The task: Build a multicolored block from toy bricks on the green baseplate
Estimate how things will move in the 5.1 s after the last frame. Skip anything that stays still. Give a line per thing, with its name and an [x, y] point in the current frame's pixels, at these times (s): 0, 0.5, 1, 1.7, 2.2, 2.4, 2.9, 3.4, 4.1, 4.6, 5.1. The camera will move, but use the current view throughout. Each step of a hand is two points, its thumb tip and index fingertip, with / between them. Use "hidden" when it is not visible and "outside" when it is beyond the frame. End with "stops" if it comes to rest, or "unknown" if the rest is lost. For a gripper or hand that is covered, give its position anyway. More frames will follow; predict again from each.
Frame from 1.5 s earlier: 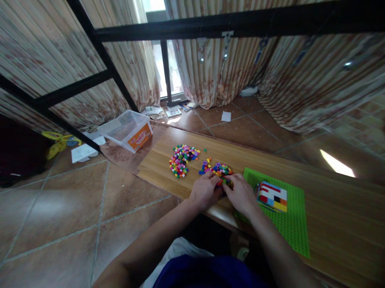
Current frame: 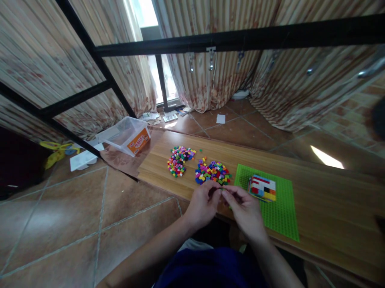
small lime green toy brick: [226, 189] [236, 193] [229, 197] hidden hidden hidden hidden hidden hidden hidden hidden
left hand: [223, 191]/[224, 194] [221, 189]/[218, 192] [215, 192]/[216, 189] [208, 174]/[211, 177] [214, 177]/[213, 177] [211, 173]/[212, 177] [220, 176]/[220, 180] [219, 188]/[218, 192] [208, 179]/[207, 183] [209, 181]/[212, 181] [207, 180]/[209, 179]
right hand: [224, 191]/[222, 189] [239, 189]/[236, 190] [231, 194]/[226, 190] [224, 176]/[222, 178] [221, 171]/[223, 169] [220, 169]/[221, 170] [220, 179]/[217, 176] [228, 187]/[226, 189] [224, 173]/[222, 172] [216, 170]/[212, 167] [215, 169]/[214, 170]

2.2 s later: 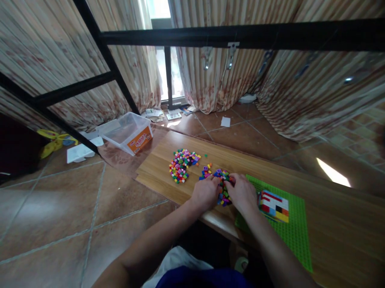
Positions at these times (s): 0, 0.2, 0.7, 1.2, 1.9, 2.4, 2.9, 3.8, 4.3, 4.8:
left hand: [220, 187]/[218, 186] [217, 183]/[217, 187] [229, 190]/[228, 194] [227, 203]/[224, 207] [215, 192]/[213, 195] [214, 192]/[217, 192] [212, 191]/[214, 189] [225, 225]/[226, 232] [208, 203]/[208, 207] [210, 193]/[208, 195]
right hand: [227, 180]/[229, 178] [227, 179]/[227, 179] [229, 193]/[225, 189] [237, 202]/[234, 204] [231, 184]/[228, 181] [222, 179]/[218, 175] [221, 179]/[220, 179] [226, 227]/[222, 224] [236, 215]/[233, 212] [227, 181]/[223, 178]

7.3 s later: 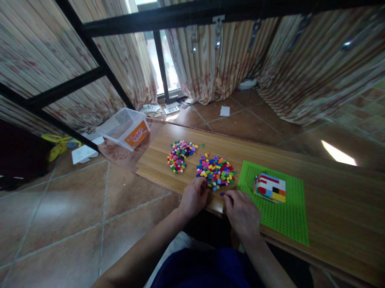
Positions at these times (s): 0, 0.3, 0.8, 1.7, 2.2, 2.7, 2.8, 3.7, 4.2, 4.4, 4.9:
blue toy brick: hidden [200, 177] [199, 179] [201, 180] [205, 201] [206, 203] [207, 203] [289, 176] [283, 178] [283, 179] [287, 178]
left hand: [207, 191]/[209, 185] [204, 190]/[208, 185] [200, 187]/[199, 176] [201, 184]/[203, 173] [193, 182]/[198, 176] [193, 187]/[196, 181] [193, 187]/[196, 180] [261, 171]/[268, 169] [275, 173]/[275, 169] [275, 175]/[274, 171] [282, 176]/[283, 179]
right hand: [227, 196]/[226, 196] [221, 196]/[221, 198] [221, 197]/[219, 194] [226, 199]/[223, 194] [223, 202]/[218, 197] [205, 202]/[204, 201] [206, 202]/[205, 203] [292, 179]/[287, 170] [285, 180]/[283, 168] [285, 180]/[285, 166] [290, 177]/[284, 174]

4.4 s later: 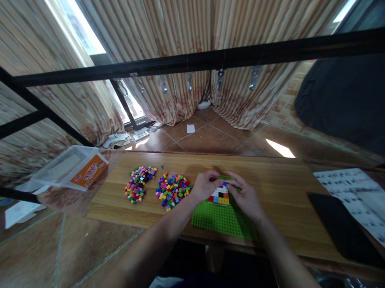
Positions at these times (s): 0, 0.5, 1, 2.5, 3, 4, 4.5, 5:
left hand: [221, 181]/[221, 178] [223, 181]/[226, 184] [223, 183]/[226, 185] [223, 183]/[224, 187] [220, 181]/[221, 189] [216, 187]/[223, 186] stops
right hand: [227, 185]/[226, 172] [228, 181]/[227, 179] [227, 183]/[225, 182] [227, 185]/[223, 185] [227, 186]/[222, 186] [228, 189]/[225, 187] stops

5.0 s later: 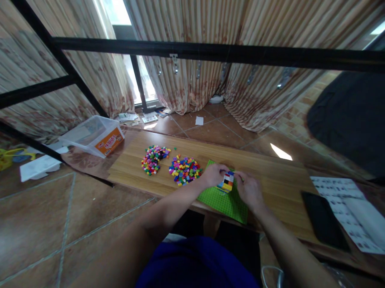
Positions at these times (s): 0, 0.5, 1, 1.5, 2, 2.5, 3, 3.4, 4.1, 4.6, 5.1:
left hand: [224, 173]/[231, 174] [224, 174]/[231, 173] [225, 173]/[232, 173] [226, 172]/[231, 174] [229, 171]/[230, 178] [230, 171]/[231, 176] [218, 181]/[220, 179] [222, 192]/[223, 183] [181, 188]/[185, 185] [183, 183]/[188, 180] [178, 179]/[181, 174]
right hand: [237, 175]/[232, 175] [237, 176]/[234, 177] [236, 174]/[230, 174] [237, 175]/[230, 175] [237, 176]/[230, 176] [236, 175]/[229, 176] [235, 196]/[236, 187] [233, 191]/[234, 186] stops

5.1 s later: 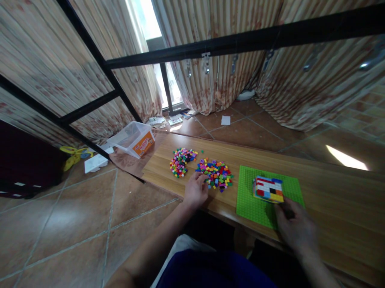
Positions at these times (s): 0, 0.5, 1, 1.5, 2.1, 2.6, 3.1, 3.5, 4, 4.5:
left hand: [206, 183]/[210, 178] [214, 183]/[218, 180] [201, 177]/[207, 171] [204, 180]/[211, 178] [216, 177]/[215, 177] [215, 175]/[214, 176] [204, 174]/[207, 175] [200, 184]/[204, 182] [222, 188]/[225, 186] [218, 185]/[218, 184]

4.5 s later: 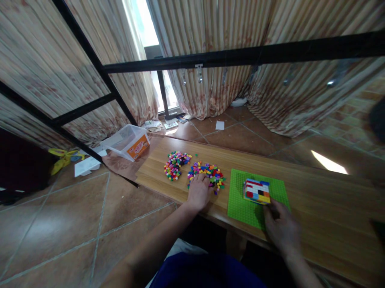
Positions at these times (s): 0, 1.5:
left hand: [211, 188]/[210, 187] [266, 186]/[265, 188]
right hand: [265, 207]/[266, 200] [273, 184]/[266, 181]

